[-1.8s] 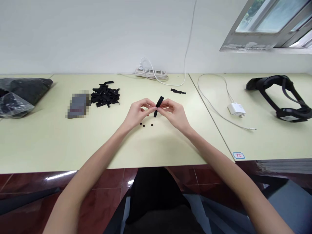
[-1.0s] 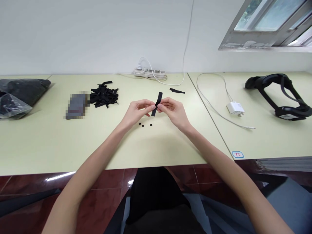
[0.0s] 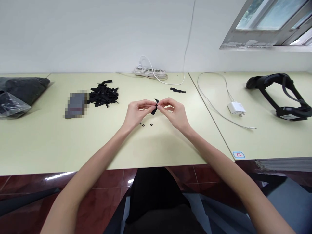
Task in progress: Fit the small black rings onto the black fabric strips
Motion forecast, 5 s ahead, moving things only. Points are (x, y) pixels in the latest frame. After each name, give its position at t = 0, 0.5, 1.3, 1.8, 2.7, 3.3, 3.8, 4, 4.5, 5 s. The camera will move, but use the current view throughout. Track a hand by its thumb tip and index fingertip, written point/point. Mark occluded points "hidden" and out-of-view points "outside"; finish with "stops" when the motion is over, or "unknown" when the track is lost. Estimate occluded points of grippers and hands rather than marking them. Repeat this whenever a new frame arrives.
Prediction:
black fabric strip: (156, 107) (157, 103) (158, 103) (165, 119) (169, 127) (170, 130) (155, 108) (159, 114) (160, 115) (160, 118)
small black ring: (152, 125) (152, 125) (152, 125) (152, 125) (152, 125) (152, 125) (152, 125) (154, 122) (161, 113) hidden
left hand: (160, 107)/(157, 105) (160, 107)/(157, 105) (157, 106)/(155, 107) (156, 117)/(155, 116) (158, 120)/(162, 120) (159, 120)/(162, 123) (145, 104)/(150, 106) (151, 109)/(154, 111) (153, 114)/(158, 115) (156, 113)/(159, 113)
right hand: (157, 106)/(158, 107) (156, 105)/(159, 105) (158, 105)/(159, 108) (161, 117)/(159, 116) (168, 118)/(162, 121) (167, 120)/(160, 127) (152, 125)/(152, 127) (153, 124)/(153, 126) (160, 111)/(160, 114) (161, 112)/(161, 109)

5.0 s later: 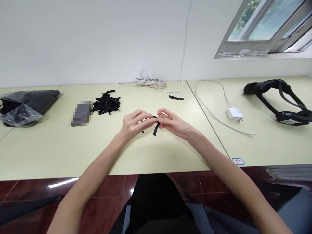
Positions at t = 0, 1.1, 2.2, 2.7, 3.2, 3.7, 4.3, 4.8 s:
black fabric strip: (157, 125) (156, 118) (156, 114) (156, 111) (155, 112) (153, 112) (148, 109) hidden
left hand: (154, 120)/(156, 120) (158, 116)/(155, 116) (156, 112)/(155, 115) (154, 110)/(152, 114) (155, 111)/(152, 115) (156, 114)/(153, 116) (145, 106)/(143, 108) (107, 98)/(105, 94)
right hand: (158, 120)/(159, 117) (157, 114)/(157, 115) (159, 111)/(160, 115) (161, 109)/(163, 115) (160, 110)/(159, 113) (160, 108)/(157, 113) (156, 116)/(155, 118) (166, 113)/(163, 113)

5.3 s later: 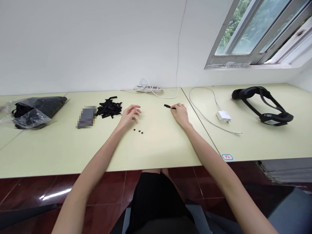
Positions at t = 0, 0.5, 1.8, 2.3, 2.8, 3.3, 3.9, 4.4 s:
black fabric strip: (170, 107) (172, 109) (149, 116) (151, 115) (150, 118) (137, 107) (139, 110) (147, 115)
small black ring: (135, 129) (135, 129) (135, 129) (135, 129) (135, 129) (135, 129) (144, 123) (151, 119)
left hand: (139, 109)/(140, 108) (143, 112)/(144, 112) (150, 113)/(146, 113) (151, 113)/(148, 111) (150, 112)/(149, 115) (134, 103)/(131, 106) (140, 107)/(137, 106) (150, 115)/(149, 108)
right hand: (172, 109)/(170, 108) (175, 108)/(173, 108) (154, 115)/(152, 115) (152, 117)/(154, 121) (151, 117)/(152, 119) (142, 134)/(138, 134) (142, 133)/(137, 131) (153, 120)/(150, 122)

